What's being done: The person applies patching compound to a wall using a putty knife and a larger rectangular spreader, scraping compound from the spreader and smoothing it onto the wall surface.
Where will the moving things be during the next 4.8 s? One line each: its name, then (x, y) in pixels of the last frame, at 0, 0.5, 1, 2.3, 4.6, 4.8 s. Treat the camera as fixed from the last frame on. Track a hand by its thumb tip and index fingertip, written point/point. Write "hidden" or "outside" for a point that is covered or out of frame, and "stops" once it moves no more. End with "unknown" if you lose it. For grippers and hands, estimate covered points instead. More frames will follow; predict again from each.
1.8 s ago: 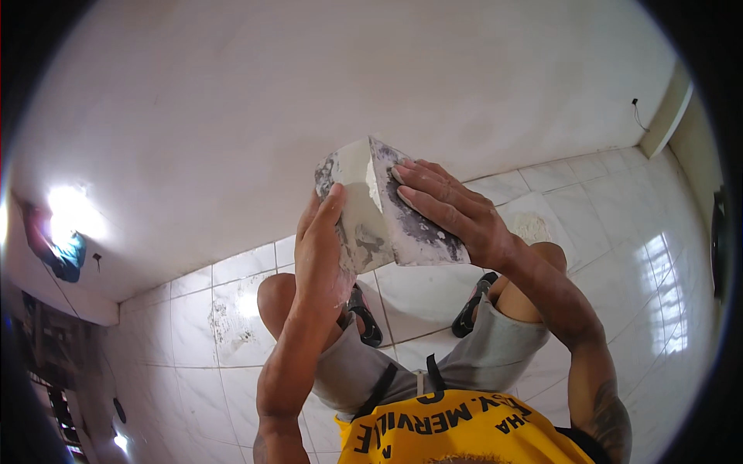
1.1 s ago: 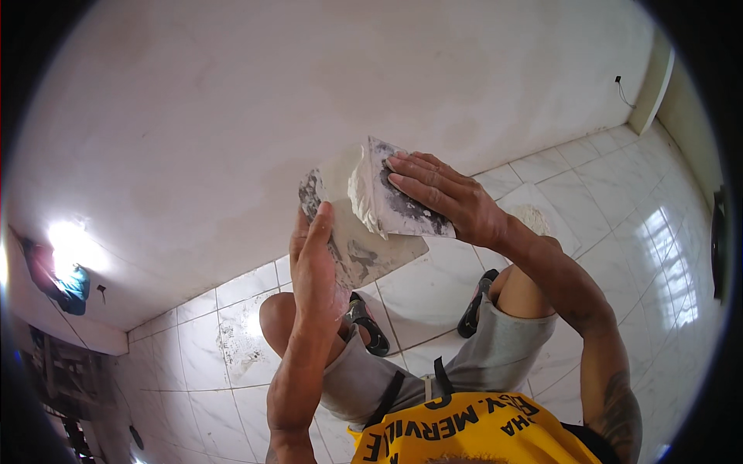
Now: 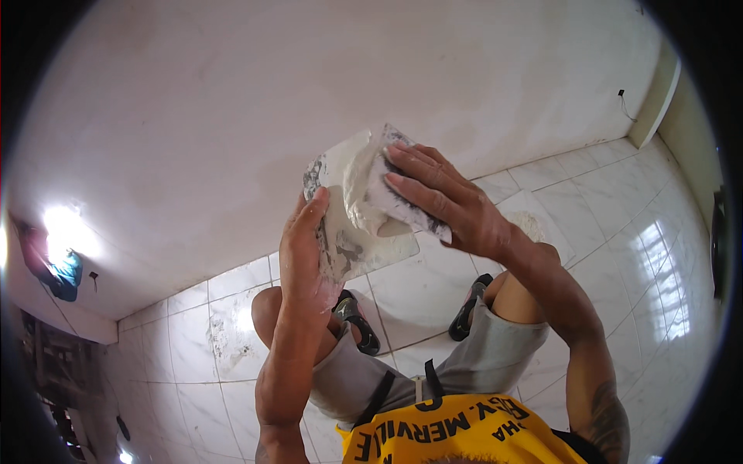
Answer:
large rectangular metal spreader: (358, 209) (339, 210) (342, 214) (336, 235) (314, 243) (330, 263)
small dark metal putty knife: (406, 186) (439, 174) (425, 188) (432, 241) (400, 215) (396, 230)
left hand: (322, 191)/(342, 174) (301, 187)/(320, 173) (310, 187)/(329, 180) (312, 213)/(320, 203) (301, 233)/(304, 229) (317, 249)/(319, 248)
right hand: (416, 212)/(392, 176) (457, 195)/(423, 172) (444, 214)/(407, 195) (466, 250)/(426, 239) (410, 218)/(409, 210) (401, 229)/(400, 227)

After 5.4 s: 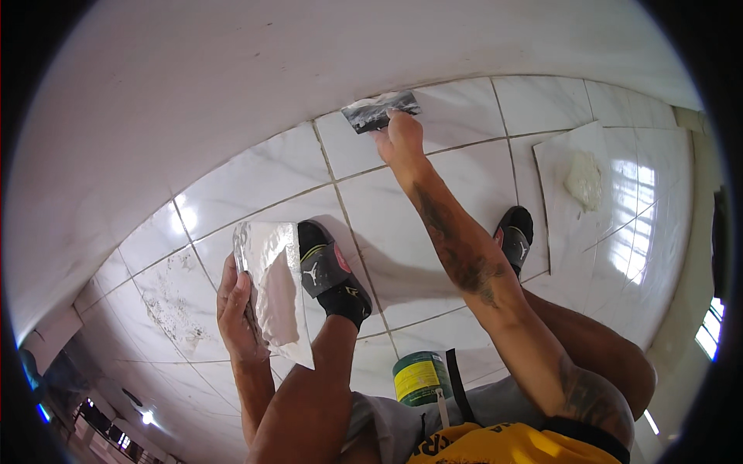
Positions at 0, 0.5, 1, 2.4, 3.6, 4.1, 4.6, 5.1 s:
large rectangular metal spreader: (273, 288) (271, 291) (272, 293) (254, 295) (241, 301) (229, 309) (197, 336) (229, 327)
small dark metal putty knife: (380, 111) (360, 96) (343, 64) (323, 102) (318, 128) (269, 108) (159, 35) (295, 148)
left hand: (238, 277)/(244, 246) (238, 280)/(244, 245) (236, 282)/(246, 243) (220, 285)/(228, 252) (205, 296)/(211, 260) (196, 308)/(199, 268) (174, 349)/(170, 309) (204, 334)/(205, 302)
right hand: (387, 111)/(384, 104) (380, 89)/(375, 82) (378, 46)/(370, 40) (344, 89)/(334, 84) (323, 128)/(318, 123) (290, 84)/(281, 79) outside (298, 146)/(293, 139)

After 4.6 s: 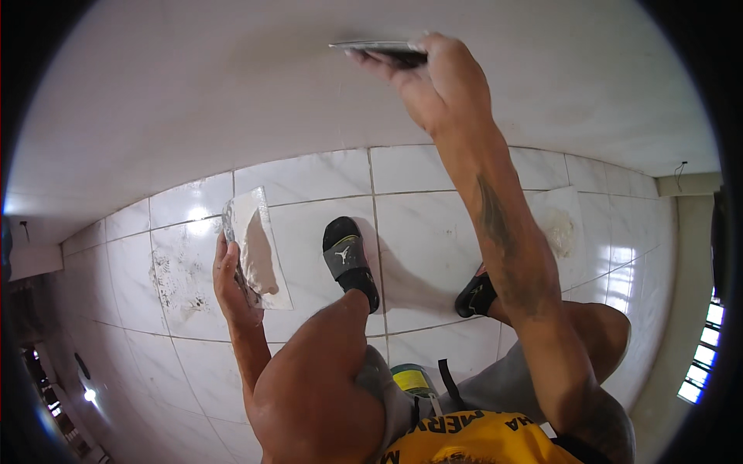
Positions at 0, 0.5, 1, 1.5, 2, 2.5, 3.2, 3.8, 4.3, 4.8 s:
large rectangular metal spreader: (254, 249) (272, 266) (266, 271) (199, 278) (159, 196) (242, 192) (263, 155) (230, 160) (248, 167) (238, 153)
small dark metal putty knife: (381, 51) (353, 165) (328, 138) (302, 36) (424, 151) (399, 157) (396, 78) (384, 162) (364, 145) (359, 57)
left hand: (232, 247)/(237, 223) (250, 261)/(255, 243) (243, 268)/(248, 249) (167, 286)/(171, 250) (59, 203)/(96, 150) (173, 138)/(188, 114) (186, 136)/(200, 102) (175, 141)/(187, 123) (172, 149)/(185, 122) (168, 145)/(191, 117)
right hand: (418, 50)/(406, 42) (357, 163)/(353, 159) (342, 129)/(336, 124) (331, 12)/(322, 16) (433, 149)/(423, 139) (407, 154)/(401, 148) (419, 64)/(408, 64) (392, 154)/(385, 147) (373, 137)/(369, 133) (390, 36)/(380, 35)

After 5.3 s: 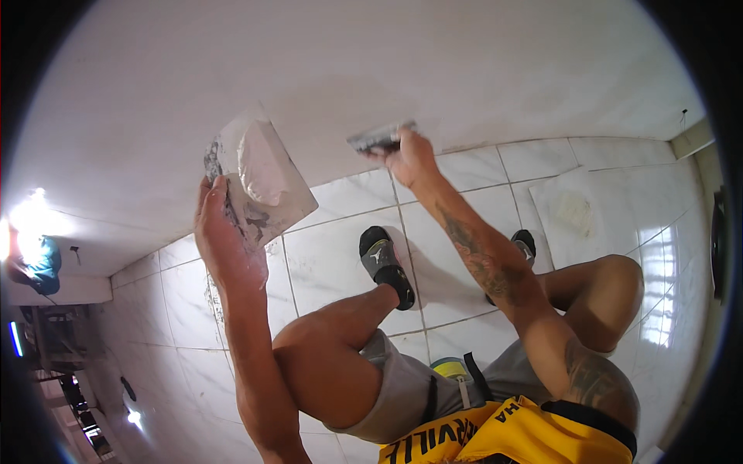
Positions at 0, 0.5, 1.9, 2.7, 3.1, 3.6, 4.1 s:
large rectangular metal spreader: (258, 176) (255, 200) (333, 126) (442, 125) (453, 146) (442, 153) (370, 164)
small dark metal putty knife: (382, 138) (365, 183) (474, 47) (583, 125) (573, 200) (554, 177) (484, 151)
left hand: (218, 181)/(228, 169) (213, 195)/(216, 183) (282, 123)/(302, 114) (382, 98)/(405, 73) (417, 107)/(433, 85) (395, 122)/(408, 106) (344, 134)/(345, 120)
right hand: (390, 132)/(382, 127) (369, 175)/(364, 173) (504, 108)/(472, 70) (611, 161)/(593, 125) (594, 218)/(562, 220) (598, 186)/(554, 189) (497, 157)/(488, 153)

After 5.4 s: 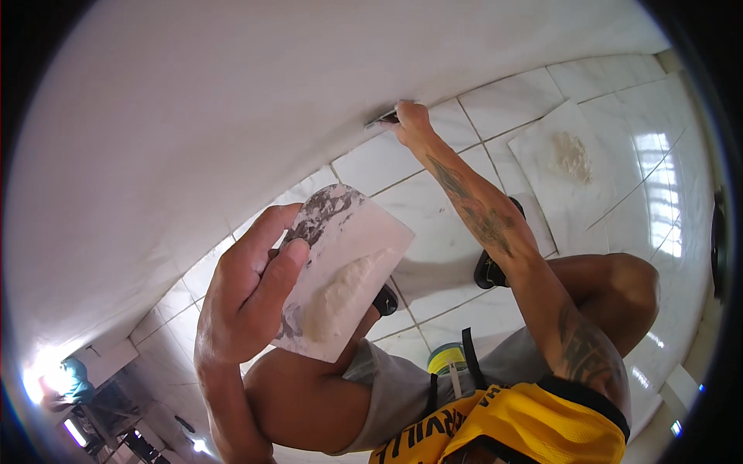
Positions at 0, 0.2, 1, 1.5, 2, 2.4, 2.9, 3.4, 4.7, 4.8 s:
large rectangular metal spreader: (339, 273) (338, 263) (340, 266) (331, 265) (305, 280) (311, 291) (294, 281) (275, 322) (272, 316) (277, 320)
small dark metal putty knife: (385, 117) (379, 101) (403, 132) (384, 114) (392, 107) (379, 138) (352, 94) (370, 161) (415, 135) (415, 127)
left hand: (297, 241)/(307, 218) (301, 226)/(309, 204) (294, 233)/(300, 211) (285, 228)/(302, 207) (260, 249)/(274, 224) (261, 264)/(274, 235) (255, 252)/(268, 224) (225, 306)/(228, 273) (222, 303)/(216, 267) (225, 309)/(225, 268)
right hand: (396, 107)/(388, 100) (395, 87)/(384, 84) (408, 125)/(403, 119) (395, 102)/(387, 98) (400, 104)/(391, 101) (383, 131)/(376, 126) (370, 77)/(358, 76) (375, 154)/(369, 149) (422, 126)/(415, 122) (423, 119)/(418, 117)

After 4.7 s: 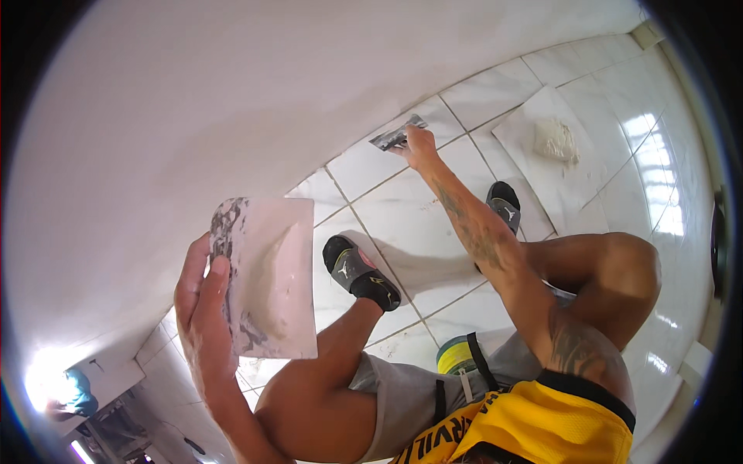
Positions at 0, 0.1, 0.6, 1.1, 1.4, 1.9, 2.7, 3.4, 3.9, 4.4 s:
large rectangular metal spreader: (267, 276) (271, 274) (283, 272) (273, 266) (281, 266) (270, 265) (262, 261) (241, 237) (298, 202) (371, 183)
small dark metal putty knife: (397, 133) (398, 128) (378, 103) (378, 76) (378, 142) (334, 109) (351, 154) (347, 97) (426, 282) (495, 217)
left hand: (220, 255)/(217, 232) (223, 255)/(226, 227) (228, 249)/(232, 220) (220, 248)/(218, 222) (226, 244)/(226, 218) (215, 248)/(215, 225) (210, 249)/(206, 228) (203, 236)/(214, 212) (245, 192)/(273, 157) (315, 167)/(345, 141)
right hand: (402, 125)/(396, 122) (404, 120)/(400, 120) (389, 88)/(380, 86) (385, 70)/(377, 68) (380, 132)/(375, 126) (344, 91)/(337, 94) (351, 144)/(345, 140) (379, 87)/(360, 89) (512, 221)/(389, 348) (554, 192)/(476, 246)

